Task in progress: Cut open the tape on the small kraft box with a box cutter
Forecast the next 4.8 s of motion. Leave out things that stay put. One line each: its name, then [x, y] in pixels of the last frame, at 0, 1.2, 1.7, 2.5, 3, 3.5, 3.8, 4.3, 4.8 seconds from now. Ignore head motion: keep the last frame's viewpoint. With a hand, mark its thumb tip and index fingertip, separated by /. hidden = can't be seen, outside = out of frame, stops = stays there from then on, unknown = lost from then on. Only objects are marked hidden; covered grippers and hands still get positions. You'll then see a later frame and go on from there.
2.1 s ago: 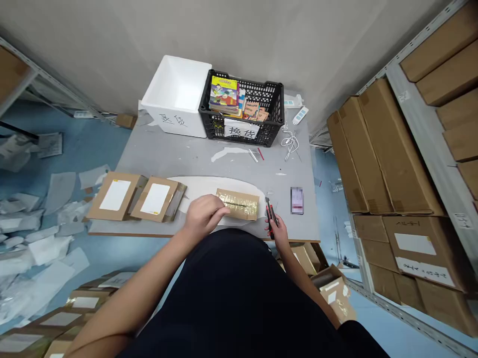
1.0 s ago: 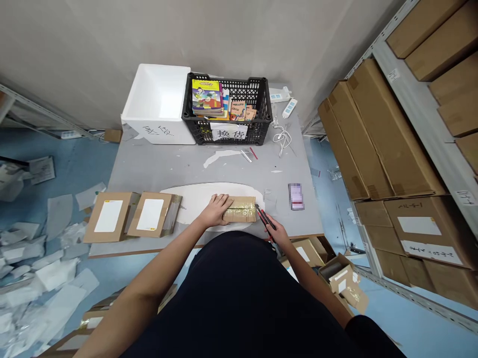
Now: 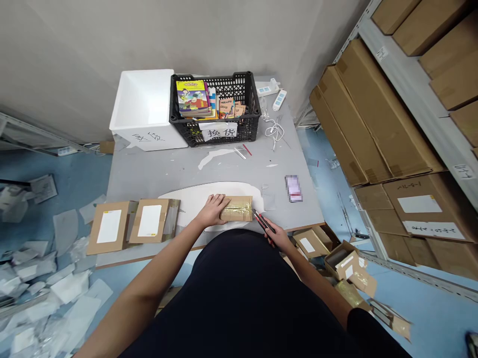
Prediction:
small taped kraft box: [232, 208] [232, 206] [231, 194] [231, 202] [234, 211] stops
red and black box cutter: [264, 224] [273, 201] [271, 200] [271, 200] [271, 198] [273, 199] [246, 209] [222, 216] [223, 213]
left hand: [226, 222]/[230, 201] [204, 203]/[208, 204] [206, 193]/[212, 193] [217, 212]/[210, 200] [217, 220]/[212, 214] [217, 221]/[213, 216] stops
right hand: [264, 230]/[264, 218] [275, 202]/[276, 199] [254, 189]/[248, 186] [247, 207]/[252, 192] [266, 210]/[268, 203] [272, 205]/[275, 202] [254, 217]/[251, 205] [235, 217]/[222, 214] [238, 214]/[224, 213]

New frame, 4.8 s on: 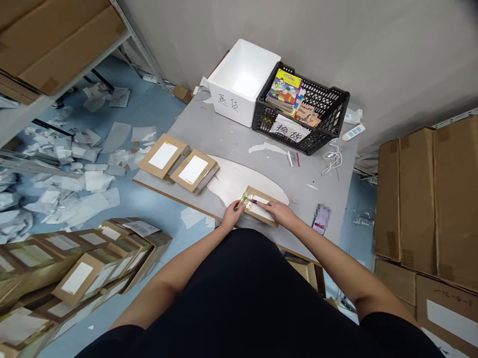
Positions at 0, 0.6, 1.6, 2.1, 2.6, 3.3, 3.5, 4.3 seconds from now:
red and black box cutter: [261, 203] [271, 210] [301, 227] [308, 224] [295, 224] stops
left hand: [244, 206]/[242, 201] [244, 206]/[242, 202] [246, 207]/[243, 203] [245, 209]/[242, 201] [255, 220]/[269, 200] [253, 217]/[267, 197] stops
right hand: [269, 211]/[257, 203] [285, 217]/[269, 209] [317, 238]/[298, 226] [311, 236]/[308, 222] [292, 228]/[296, 221] [288, 230]/[290, 220] [288, 230]/[290, 220] [285, 233]/[287, 221]

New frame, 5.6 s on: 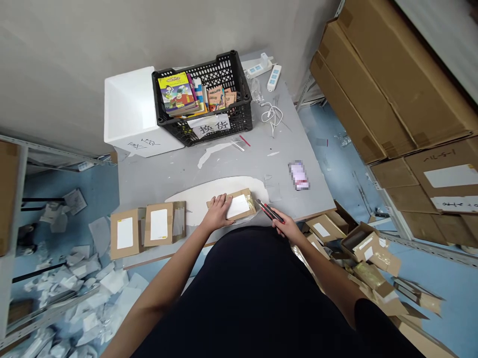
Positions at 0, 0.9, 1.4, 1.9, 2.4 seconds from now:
red and black box cutter: [270, 213] [267, 215] [271, 207] [237, 179] [258, 198]
left hand: [233, 222]/[232, 198] [234, 222]/[232, 198] [236, 217]/[230, 194] [228, 208]/[221, 199] [217, 199]/[212, 184]
right hand: [272, 221]/[270, 208] [270, 224]/[267, 209] [271, 214]/[272, 206] [235, 183]/[235, 178] [257, 200]/[258, 197]

